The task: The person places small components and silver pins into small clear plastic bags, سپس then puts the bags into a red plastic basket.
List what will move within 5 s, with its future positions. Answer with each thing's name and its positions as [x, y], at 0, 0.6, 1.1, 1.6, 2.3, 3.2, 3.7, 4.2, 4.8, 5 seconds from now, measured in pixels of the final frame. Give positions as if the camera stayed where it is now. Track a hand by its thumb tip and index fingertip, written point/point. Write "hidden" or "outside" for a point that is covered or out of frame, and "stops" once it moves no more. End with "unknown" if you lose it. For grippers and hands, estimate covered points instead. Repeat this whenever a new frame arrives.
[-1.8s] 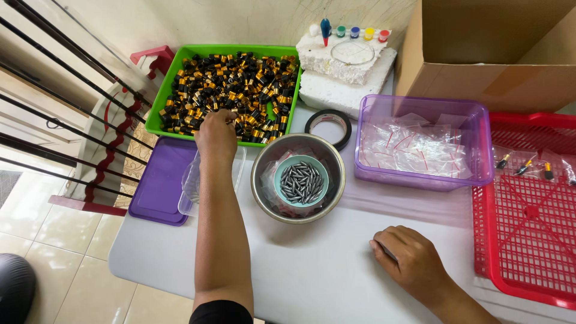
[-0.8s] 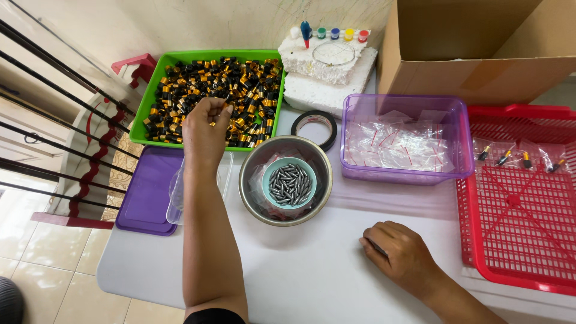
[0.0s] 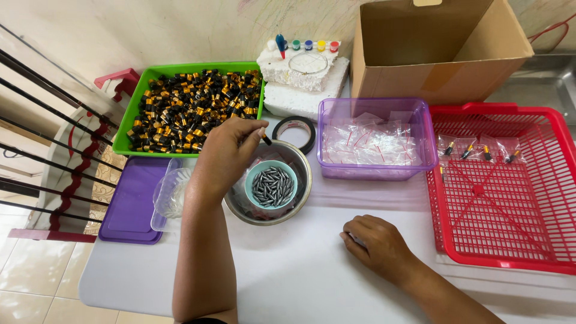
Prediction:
black and gold component: [265, 139] hidden hidden hidden [286, 185] stops
small clear zip bag: hidden hidden hidden hidden hidden [354, 157] [352, 154] [363, 167] [368, 176] [367, 177]
red plastic basket: [495, 187] [495, 187] [495, 187] [495, 187] [495, 187] [495, 187] [495, 187] [534, 194] [546, 198] [519, 174]
left hand: [261, 132]/[268, 126] [281, 176]/[282, 176] [282, 181]/[280, 181] [286, 186]/[280, 183] [281, 176]/[275, 168] [363, 163]/[360, 158] [348, 159]/[348, 154] [360, 175]/[360, 165] [365, 183]/[365, 173] [364, 183]/[364, 176]
right hand: [344, 234]/[351, 238] [343, 231]/[344, 232] [343, 234]/[344, 234] [362, 151]/[365, 145] [351, 136]/[352, 130] [378, 160]/[372, 162] [414, 155]/[413, 141] [469, 226]/[484, 232] outside/[573, 258] [574, 249]/[561, 226]

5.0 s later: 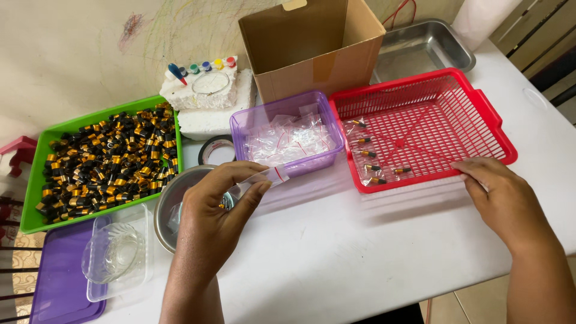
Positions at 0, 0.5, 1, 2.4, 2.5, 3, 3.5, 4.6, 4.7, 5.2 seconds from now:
small clear zip bag: [266, 178] [261, 177] [259, 172] [289, 150] [289, 152] [267, 164] [175, 164] [187, 177] [200, 176] [233, 181]
red plastic basket: [419, 131] [414, 129] [406, 128] stops
steel bowl with teal cup of silver pins: [200, 210] [200, 210] [200, 210] [200, 210] [200, 210] [200, 210] [200, 210] [283, 235] [287, 233] [286, 231]
left hand: [265, 184]/[264, 179] [259, 184]/[258, 177] [260, 177]/[262, 177] [222, 147]/[226, 136] [233, 165]/[216, 132] [280, 179]/[260, 149] [207, 177]/[174, 144] [217, 190]/[199, 154] [228, 191]/[209, 154] [252, 197]/[240, 161]
right hand: [469, 180]/[455, 165] [463, 173]/[449, 159] [426, 122]/[419, 102] [286, 147]/[284, 151] [285, 150]/[284, 147] [273, 163]/[272, 142] [247, 245]/[232, 227] [293, 212]/[300, 212] [292, 208]/[299, 205] [288, 204]/[292, 193]

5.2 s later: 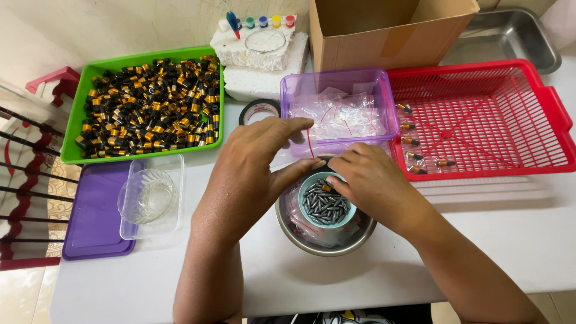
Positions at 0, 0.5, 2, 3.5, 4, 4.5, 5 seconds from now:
black and gold component: [326, 187] hidden [365, 132] [355, 132] [389, 107] [366, 119] [349, 125]
small clear zip bag: [301, 144] [325, 147] [336, 134] [324, 128] [324, 118] [339, 126] [329, 131]
left hand: [319, 164]/[312, 123] [341, 165]/[337, 130] [360, 153]/[344, 113] [327, 132]/[327, 122] [318, 119]/[328, 113] [335, 133]/[341, 120] [346, 142]/[343, 130]
right hand: [329, 180]/[334, 170] [334, 193]/[326, 191] [380, 143]/[379, 127] [357, 140]/[360, 130] [393, 114]/[393, 100] [374, 131]/[373, 116] [366, 137]/[365, 117]

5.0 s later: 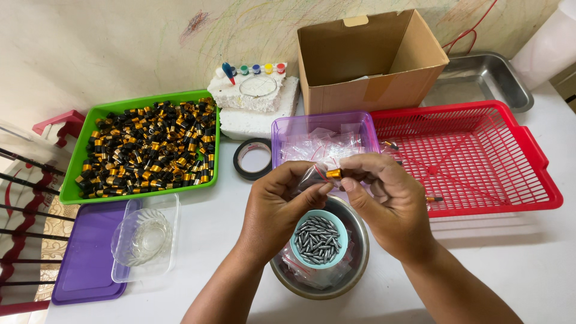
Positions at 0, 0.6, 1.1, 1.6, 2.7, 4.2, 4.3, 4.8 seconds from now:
black and gold component: [329, 175] [316, 190] [324, 181] [327, 188] [330, 189] hidden hidden hidden
small clear zip bag: [313, 177] [316, 188] [322, 179] [326, 181] [327, 184] [319, 190] [317, 191] [324, 196]
left hand: [328, 188]/[326, 176] [334, 200]/[328, 180] [325, 192]/[325, 178] [322, 195]/[322, 172] [330, 187]/[325, 179] [332, 190]/[329, 188] [334, 190]/[329, 188] [325, 200]/[319, 198]
right hand: [347, 184]/[345, 165] [338, 190]/[334, 189] [344, 186]/[343, 180] [342, 186]/[338, 184] [345, 183]/[339, 181] [337, 192]/[333, 189] [336, 192]/[331, 190] [335, 203]/[332, 197]

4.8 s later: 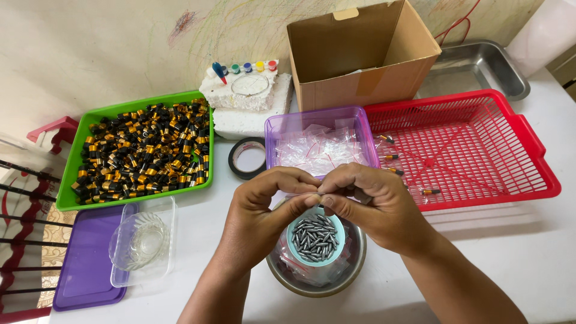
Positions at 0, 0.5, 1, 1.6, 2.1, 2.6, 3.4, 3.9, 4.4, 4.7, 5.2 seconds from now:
black and gold component: hidden hidden hidden hidden hidden [331, 206] [294, 194] [326, 174] [431, 124] [422, 130] [412, 145]
small clear zip bag: [315, 195] [314, 201] [318, 201] [328, 197] [330, 196] [329, 202] [301, 187] [326, 167] [422, 125] [418, 131] [409, 144]
left hand: [316, 199]/[310, 197] [319, 201]/[316, 198] [320, 201]/[314, 200] [321, 197]/[314, 196] [321, 198]/[315, 200] [326, 199]/[319, 198] [292, 187]/[289, 188] [288, 176]/[281, 166] [289, 185]/[282, 170] [290, 192]/[285, 176] [296, 196]/[293, 177]
right hand: [326, 202]/[323, 196] [330, 202]/[329, 205] [334, 200]/[331, 200] [335, 195]/[335, 200] [342, 197]/[346, 202] [339, 200]/[342, 202] [306, 192]/[299, 187] [330, 175]/[324, 162] [432, 127]/[429, 121] [422, 124]/[417, 125] [419, 131]/[421, 133]

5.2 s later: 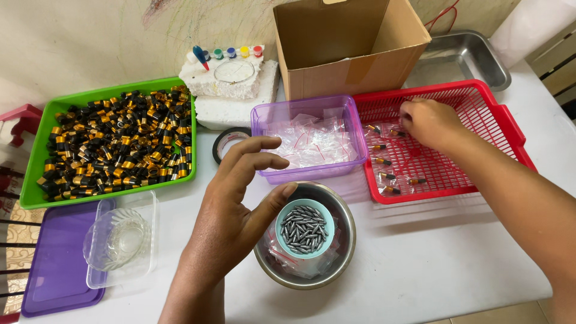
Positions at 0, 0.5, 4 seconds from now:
black and gold component: [399, 133] hidden [375, 139]
small clear zip bag: [396, 132] [397, 127] [372, 138]
left hand: [289, 186]/[285, 165] [298, 192]/[293, 172] [233, 162]/[235, 162]
right hand: [406, 119]/[408, 122] [399, 129]/[400, 126] unknown

